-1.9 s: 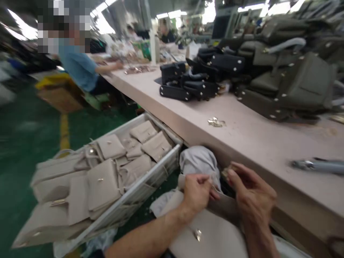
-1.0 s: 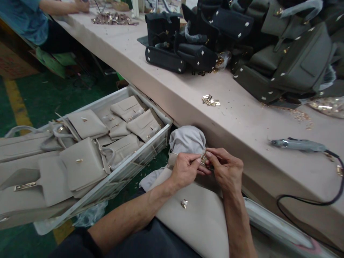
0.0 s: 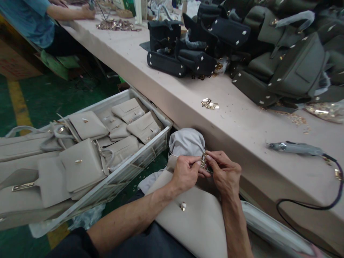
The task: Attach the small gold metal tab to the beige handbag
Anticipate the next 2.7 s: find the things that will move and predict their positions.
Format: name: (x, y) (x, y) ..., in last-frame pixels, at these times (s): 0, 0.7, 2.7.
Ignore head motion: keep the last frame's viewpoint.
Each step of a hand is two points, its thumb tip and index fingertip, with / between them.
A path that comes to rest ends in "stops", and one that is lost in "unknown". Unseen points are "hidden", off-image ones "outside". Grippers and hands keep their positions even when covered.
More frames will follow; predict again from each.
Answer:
beige handbag: (192, 211) (192, 213) (204, 193)
gray corded electric screwdriver: (297, 148) (297, 148) (320, 145)
left hand: (204, 162)/(211, 162) (207, 166)/(211, 162) (207, 159)/(203, 161)
right hand: (209, 156)/(206, 152) (207, 156)/(205, 153) (308, 140)/(317, 147)

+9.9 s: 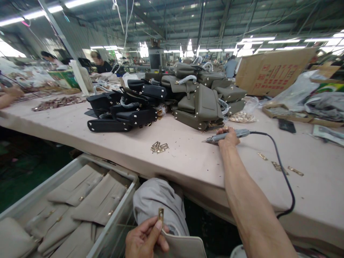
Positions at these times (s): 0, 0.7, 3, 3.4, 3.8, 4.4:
beige handbag: hidden (181, 250) (179, 255) outside outside outside
small gold metal tab: hidden (162, 214) (159, 218) stops

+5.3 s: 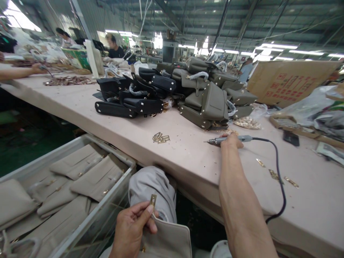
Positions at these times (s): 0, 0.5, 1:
beige handbag: (168, 242) (167, 243) outside
small gold metal tab: (153, 201) (153, 201) (152, 208)
gray corded electric screwdriver: (230, 140) (230, 140) (236, 147)
left hand: (154, 204)/(156, 207) (155, 204)/(157, 210) (155, 210)/(159, 218)

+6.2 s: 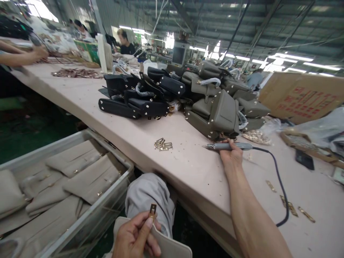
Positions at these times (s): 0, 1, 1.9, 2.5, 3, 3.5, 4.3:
beige handbag: (169, 249) (167, 245) (168, 249) (168, 252) outside outside outside

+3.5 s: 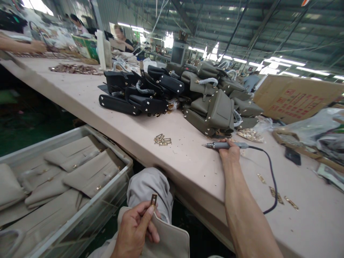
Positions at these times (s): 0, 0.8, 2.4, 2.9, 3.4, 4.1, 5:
beige handbag: (166, 244) (165, 247) (165, 248) (165, 249) (164, 250) outside outside
small gold metal tab: (154, 201) (154, 201) (154, 201) (154, 201) (154, 201) (156, 203) (157, 207)
gray corded electric screwdriver: (227, 145) (227, 146) (228, 147) (228, 147) (228, 148) (233, 158) (186, 205)
left hand: (155, 205)/(158, 214) (155, 206)/(158, 214) (157, 206)/(159, 214) (158, 205)/(160, 214) (158, 206)/(159, 215) (159, 209)/(164, 217) (156, 213)/(163, 217)

